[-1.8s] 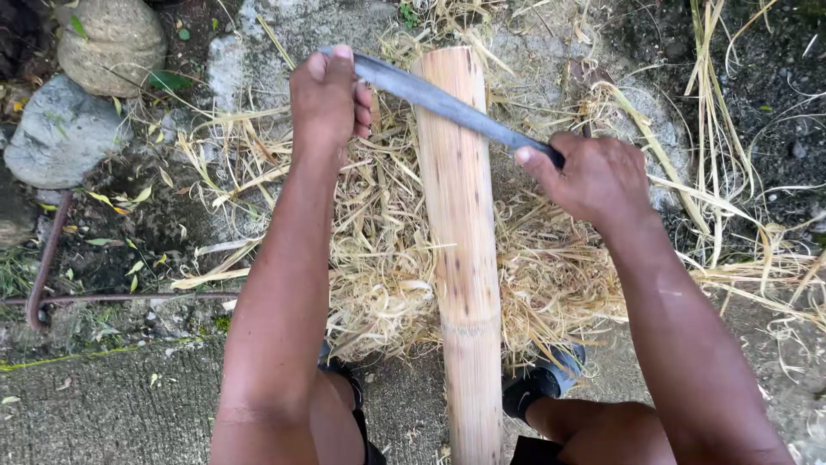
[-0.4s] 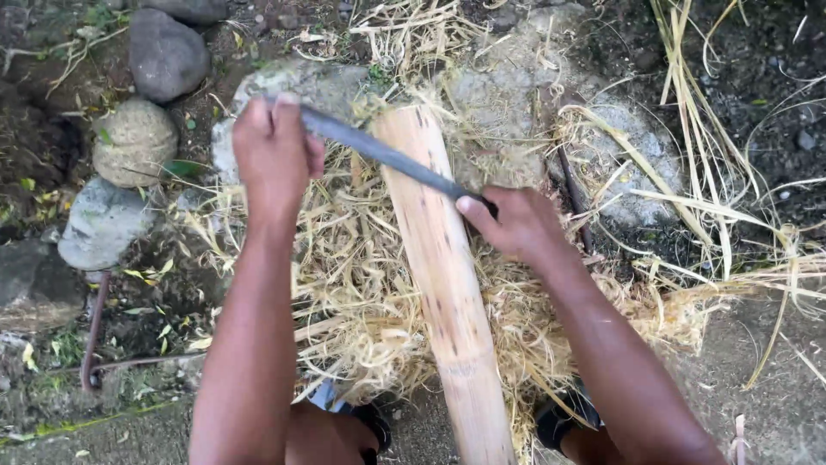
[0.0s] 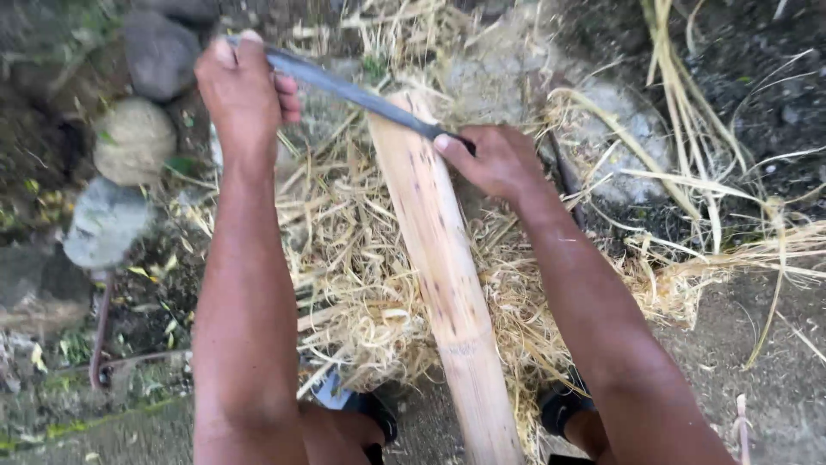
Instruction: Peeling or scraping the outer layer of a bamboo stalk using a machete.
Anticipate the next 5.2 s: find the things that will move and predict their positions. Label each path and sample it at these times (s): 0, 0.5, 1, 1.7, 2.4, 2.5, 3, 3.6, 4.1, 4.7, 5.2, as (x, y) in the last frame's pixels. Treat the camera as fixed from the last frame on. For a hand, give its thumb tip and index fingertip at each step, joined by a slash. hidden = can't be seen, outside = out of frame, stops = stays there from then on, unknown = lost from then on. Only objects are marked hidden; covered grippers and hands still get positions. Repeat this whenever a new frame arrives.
machete with black handle: (381, 107) (382, 104) (450, 299) (446, 203) (439, 256) (434, 275) (440, 216) (468, 187) (465, 259) (464, 186) (495, 166)
left hand: (245, 33)/(267, 59) (252, 38)/(274, 58) (323, 259)/(336, 280) (356, 125)/(369, 148) (334, 213)/(352, 221) (325, 243)/(341, 255) (345, 147)/(359, 164) (379, 97)/(385, 122) (355, 213)/(370, 237) (371, 91)/(377, 118) (441, 152)/(361, 128)
right hand: (438, 144)/(464, 159) (445, 139)/(476, 166) (486, 323)/(522, 321) (491, 251)/(511, 269) (493, 283)/(516, 295) (487, 299)/(516, 309) (488, 260)/(513, 277) (514, 234)/(529, 242) (510, 292)/(527, 297) (504, 232)/(521, 258) (523, 216)/(533, 243)

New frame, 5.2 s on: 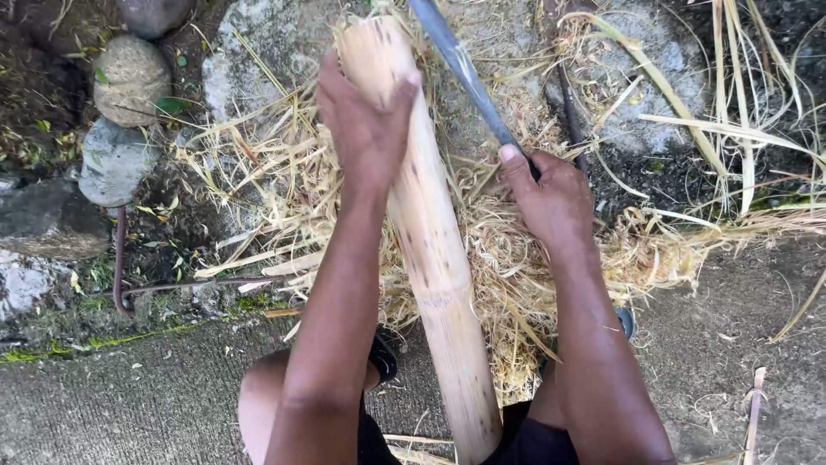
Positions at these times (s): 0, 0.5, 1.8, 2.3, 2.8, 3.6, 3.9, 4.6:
machete with black handle: (478, 93) (454, 151) (547, 323) (523, 258) (485, 146) (545, 318) (526, 238) (477, 116)
pale bamboo stalk: (430, 243) (421, 261) (372, 229) stops
left hand: (415, 77)/(325, 51) (409, 126)/(361, 94) (532, 330)/(514, 297) (508, 221)/(479, 244) (474, 100)/(452, 122) (503, 275)/(490, 297) (495, 201)/(478, 223) (460, 68)/(447, 76)
right hand: (504, 149)/(521, 181) (497, 214)/(518, 232) (588, 351)/(635, 360) (556, 285)/(606, 300) (514, 183)/(569, 196) (597, 352)/(653, 358) (568, 271)/(628, 285) (500, 149)/(558, 165)

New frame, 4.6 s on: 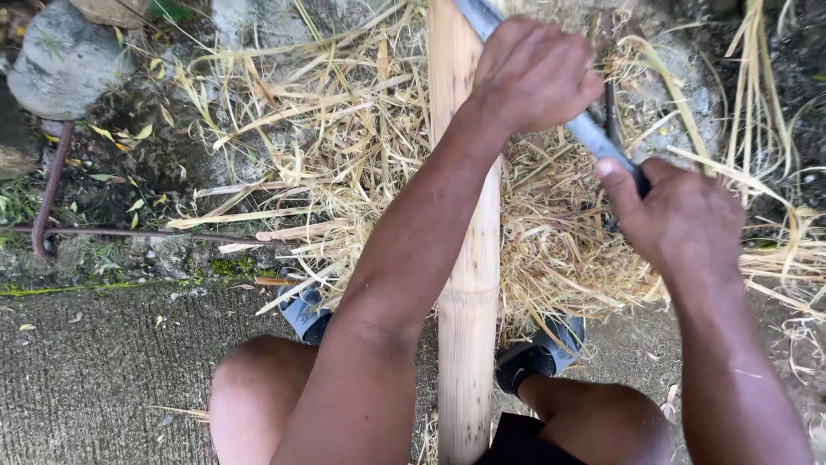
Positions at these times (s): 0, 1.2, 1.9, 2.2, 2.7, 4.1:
machete with black handle: (583, 129) (588, 217) (614, 303) (597, 277) (601, 132) (489, 23)
left hand: (588, 74)/(560, 76) (577, 174)/(552, 191) (600, 262)/(571, 279) (587, 241)/(560, 253) (597, 87)/(572, 97) (445, 15)/outside
right hand: (606, 171)/(649, 198) (610, 251)/(653, 275) (637, 333)/(674, 358) (619, 309)/(655, 334) (621, 173)/(653, 208) (528, 58)/(570, 75)

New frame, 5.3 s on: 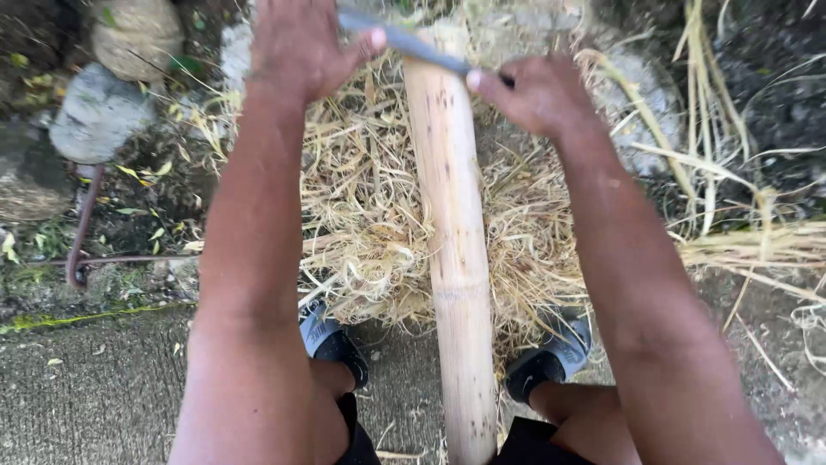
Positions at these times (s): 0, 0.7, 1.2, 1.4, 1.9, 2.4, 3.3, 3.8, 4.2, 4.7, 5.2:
machete with black handle: (423, 50) (442, 122) (427, 80) (455, 226) (440, 131) (428, 67) (433, 44) (462, 248) (469, 295) (445, 106) (445, 17)
left hand: (391, 45)/(329, 18) (388, 112)/(326, 68) (384, 73)/(328, 32) (409, 219)/(354, 168) (400, 117)/(342, 74) (387, 52)/(332, 23) unknown
right hand: (466, 81)/(510, 111) (476, 144)/(520, 165) (467, 106)/(512, 129) (493, 245)/(531, 259) (480, 158)/(519, 185) (467, 94)/(507, 119) (463, 66)/(499, 80) (501, 271)/(537, 286) (510, 318)/(540, 319) (481, 133)/(526, 160) (474, 53)/(512, 84)

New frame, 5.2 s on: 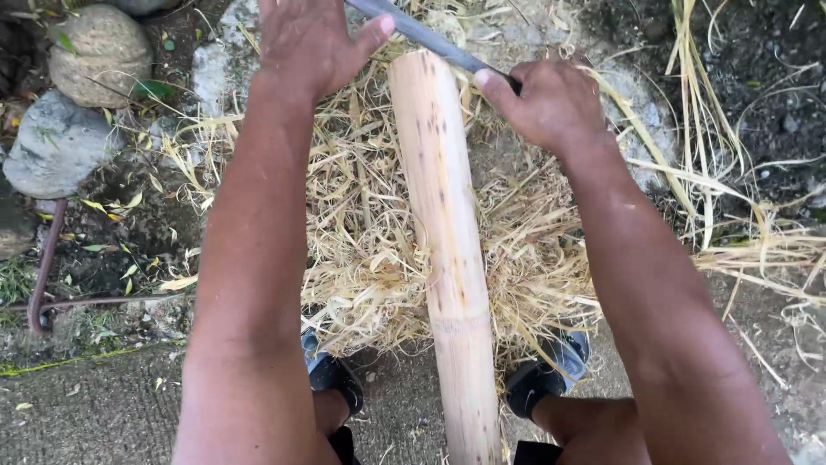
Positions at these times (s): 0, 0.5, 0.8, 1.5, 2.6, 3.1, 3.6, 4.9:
machete with black handle: (445, 48) (438, 288) (440, 270) (451, 274) (415, 133) (417, 53) (430, 129) (434, 41)
right hand: (478, 87)/(517, 116) (469, 314)/(504, 328) (465, 300)/(504, 313) (485, 304)/(523, 305) (450, 157)/(487, 163) (450, 76)/(501, 89) (467, 144)/(519, 152) (473, 65)/(524, 83)

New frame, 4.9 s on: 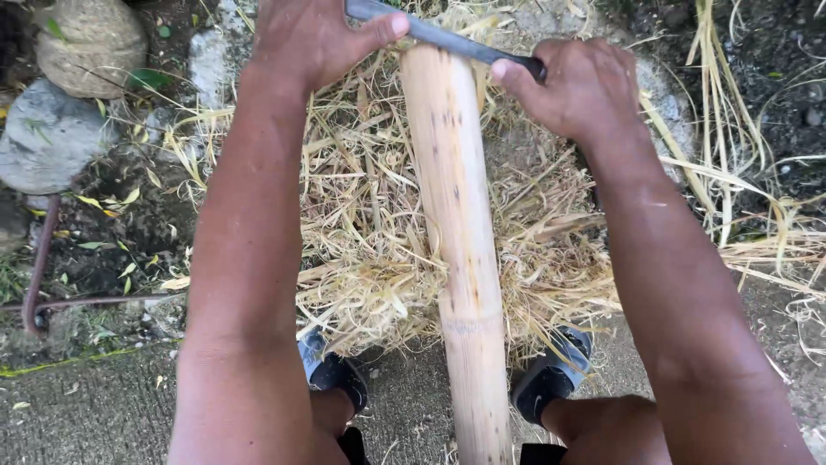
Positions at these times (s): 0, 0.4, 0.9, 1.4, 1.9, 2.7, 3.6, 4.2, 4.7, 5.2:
machete with black handle: (452, 43) (473, 235) (490, 325) (472, 134) (538, 89) (540, 143) (432, 196) (475, 337) (457, 186) (447, 82)
pale bamboo stalk: (465, 271) (465, 271) (465, 271) (465, 271) (465, 271) (434, 269) (446, 273) (444, 265) stops
left hand: (417, 36)/outside (442, 221)/(367, 133) (459, 325)/(390, 248) (443, 120)/(353, 14) (507, 274)/(442, 209) (469, 391)/(462, 338) (470, 375)/(449, 342) (419, 321)/(401, 305) (374, 150)/(369, 157) unknown
right hand: (496, 72)/(550, 90) (510, 266)/(545, 277) (528, 350)/(565, 353) (512, 165)/(549, 189) (557, 135)/(579, 174) (571, 220)/(588, 233) (488, 248)/(531, 258) (516, 357)/(552, 346) (501, 215)/(548, 226) (479, 111)/(534, 126)

